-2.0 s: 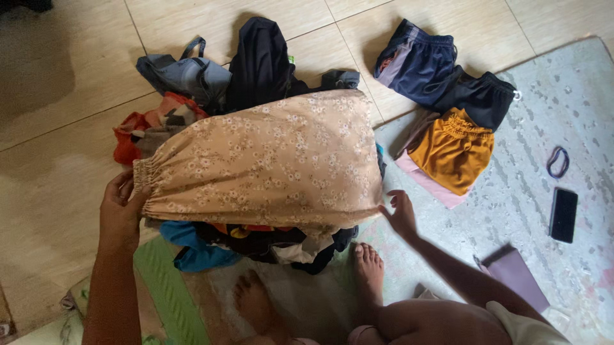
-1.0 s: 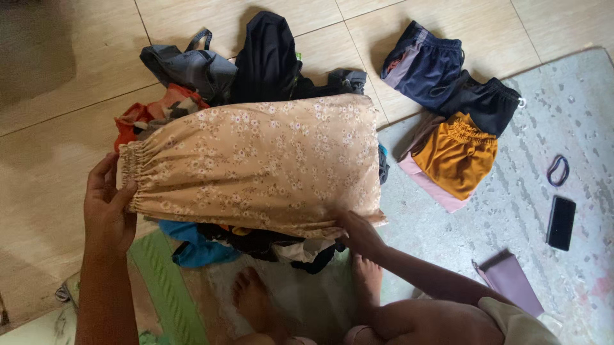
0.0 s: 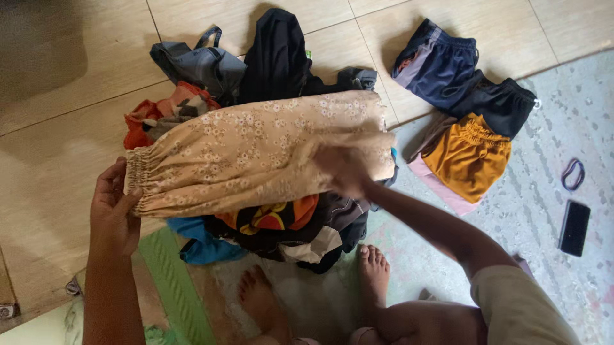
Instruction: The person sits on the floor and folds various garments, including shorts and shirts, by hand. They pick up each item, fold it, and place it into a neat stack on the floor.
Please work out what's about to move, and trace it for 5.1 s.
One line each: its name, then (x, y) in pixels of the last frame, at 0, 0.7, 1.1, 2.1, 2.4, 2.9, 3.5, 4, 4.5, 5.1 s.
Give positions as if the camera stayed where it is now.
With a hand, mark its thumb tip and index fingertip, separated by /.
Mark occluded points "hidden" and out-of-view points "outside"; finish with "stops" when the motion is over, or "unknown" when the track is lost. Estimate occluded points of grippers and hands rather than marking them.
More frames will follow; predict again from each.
beige floral pants: (264, 153) (263, 141) (320, 144) (302, 146) (306, 147) (312, 144) (354, 133) (352, 146) (377, 146) (522, 98)
left hand: (141, 192)/(127, 165) (155, 151)/(131, 116) (276, 141)/(273, 104) (227, 123)/(218, 118) (243, 165)/(251, 166) (276, 162)/(263, 142) (323, 158)/(320, 151) (343, 164)/(339, 159) (346, 179)/(347, 187) (333, 193)/(336, 199)
right hand: (322, 183)/(315, 163) (229, 197)/(240, 152) (267, 174)/(262, 180) (270, 190)/(264, 190) (271, 202)/(272, 200) (296, 213)/(311, 163) (352, 181)/(352, 169) (357, 186)/(340, 191) (394, 164)/(386, 161) (540, 144)/(538, 145)

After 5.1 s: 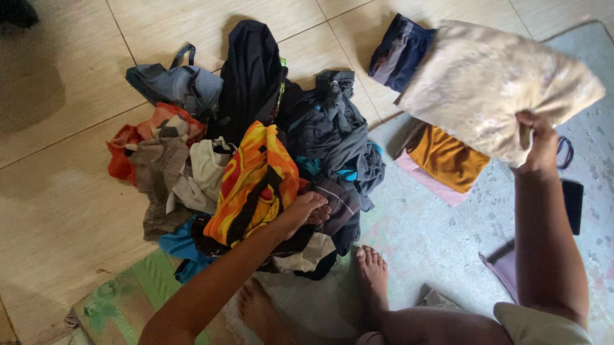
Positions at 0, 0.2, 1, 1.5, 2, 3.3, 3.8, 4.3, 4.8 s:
beige floral pants: (497, 86) (459, 134) (460, 142) (429, 164) stops
dark gray briefs: (328, 129) (328, 129) (328, 129) (328, 129) (324, 142) (334, 135) (302, 158) (303, 157) (312, 129)
orange and yellow patterned garment: (254, 184) (254, 184) (254, 184) (256, 184) (261, 207) (243, 250) stops
left hand: (321, 199)/(325, 204) (320, 200)/(325, 204) (320, 205)/(318, 194) (270, 200)/(277, 175) (291, 229)/(298, 210) (314, 149)/(297, 109) (240, 135)/(254, 144) (216, 134)/(224, 144) (226, 160)/(223, 151)
right hand: (522, 129)/(519, 130) (484, 152)/(481, 148) (491, 157)/(518, 158) (344, 154)/(342, 127) (329, 161)/(322, 137) (362, 133)/(353, 122) (360, 142)/(324, 141) (376, 151)/(366, 147) (402, 95)/(403, 70)

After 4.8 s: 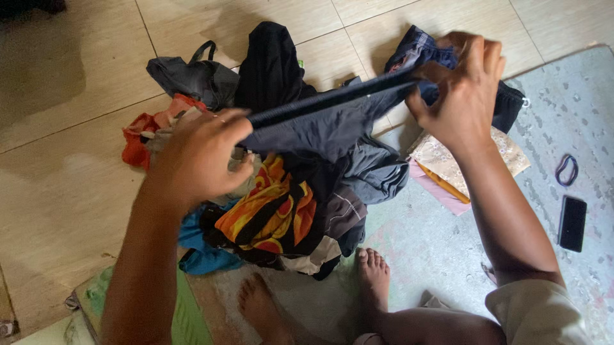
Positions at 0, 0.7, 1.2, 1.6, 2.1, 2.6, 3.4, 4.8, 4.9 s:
dark gray briefs: (328, 123) (297, 156) (286, 96) (300, 171) (284, 140) (287, 136) (302, 115) (411, 219) (409, 223)
black shorts with yellow logo: hidden hidden hidden hidden (321, 179) (321, 179) (321, 179) (315, 159) (315, 157)
left hand: (246, 146)/(244, 138) (247, 164)/(234, 143) (240, 165)/(240, 152) (266, 245)/(275, 235) (237, 152)/(235, 122) (283, 155)/(286, 132) (302, 141)/(289, 115) (285, 150)/(284, 138) (293, 141)/(291, 132)
right hand: (416, 96)/(419, 72) (384, 120)/(393, 114) (395, 116)/(411, 114) (366, 206)/(361, 193) (324, 122)/(328, 104) (301, 164)/(296, 129) (316, 129)/(304, 122) (397, 223)/(404, 195) (380, 201)/(386, 175)

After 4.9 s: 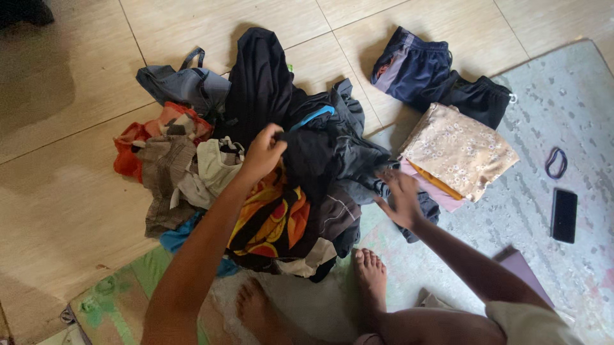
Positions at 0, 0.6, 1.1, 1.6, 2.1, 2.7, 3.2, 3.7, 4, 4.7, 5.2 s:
black shorts with yellow logo: (309, 158) (314, 140) (315, 135) (309, 125) (268, 131) (298, 167) (307, 161) (320, 155) (286, 171) (280, 140) (286, 150)
left hand: (286, 143)/(284, 134) (295, 146)/(291, 134) (279, 124)/(287, 102) (245, 113)/(235, 102) (228, 102)/(214, 80) (260, 156)/(250, 97) (298, 181)/(305, 141) (280, 138)/(289, 119) (284, 171)/(284, 147) (231, 156)/(261, 142) (229, 166)/(255, 153)
right hand: (374, 199)/(379, 173) (317, 145)/(326, 130) (311, 133)/(311, 127) (363, 127)/(348, 116) (336, 202)/(340, 195) (325, 173)/(328, 156) (326, 155)/(312, 118) (340, 179)/(348, 158) (354, 190)/(357, 156) (316, 163)/(307, 141) (323, 129)/(308, 137)

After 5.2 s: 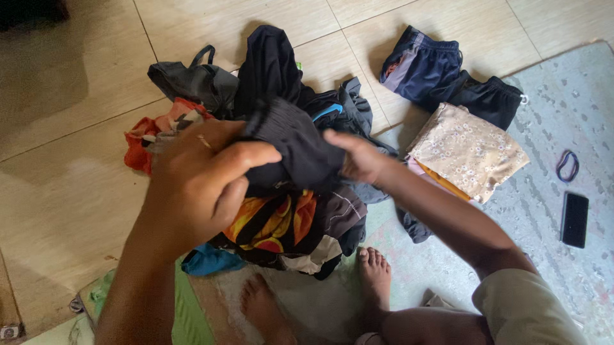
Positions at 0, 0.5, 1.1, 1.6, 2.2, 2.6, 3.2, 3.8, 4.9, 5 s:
black shorts with yellow logo: (296, 149) (291, 142) (295, 109) (246, 204) (233, 202) (249, 188) (285, 185) (293, 199) (564, 43) (494, 87)
left hand: (240, 163)/(266, 151) (242, 154)/(220, 102) (197, 97)/(189, 65) (162, 225)/(166, 218) (175, 237)/(166, 210) (208, 212)/(199, 175) (260, 202)/(254, 187) (277, 200)/(277, 195) (306, 218)/(310, 217) (306, 219)/(309, 218)
right hand: (331, 128)/(316, 136) (382, 126)/(395, 125) (382, 95)/(381, 82) (318, 244)/(298, 237) (289, 195)/(273, 174) (264, 252)/(264, 206) (293, 212)/(285, 221) (311, 247)/(319, 241) (522, 76)/(541, 56) (470, 102)/(483, 87)

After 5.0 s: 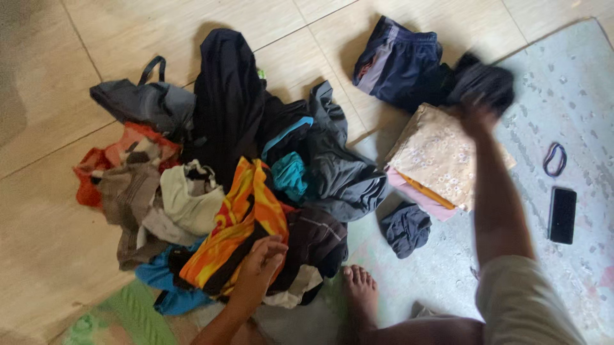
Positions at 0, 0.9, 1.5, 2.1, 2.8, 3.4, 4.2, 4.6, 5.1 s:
black shorts with yellow logo: (483, 86) (493, 80) (490, 86) (491, 100) stops
black shorts with blue stripes: (286, 131) (286, 131) (286, 131) (286, 131) (297, 131) (289, 223) (296, 212) (340, 184) (270, 173)
left hand: (281, 254)/(285, 250) (277, 252)/(282, 251) (279, 255)/(284, 252) (275, 258)/(281, 254) (273, 221)/(283, 216) (275, 215)/(273, 190) (381, 310)/(407, 304) (364, 316)/(369, 300) (181, 160)/(158, 132)
right hand: (457, 102)/(471, 84) (481, 93)/(498, 88) (488, 98)/(495, 92) (434, 110)/(440, 99) (300, 119)/(296, 117) (335, 213)/(329, 213) (284, 216)/(270, 206) (302, 184)/(285, 175) (338, 187)/(326, 166)

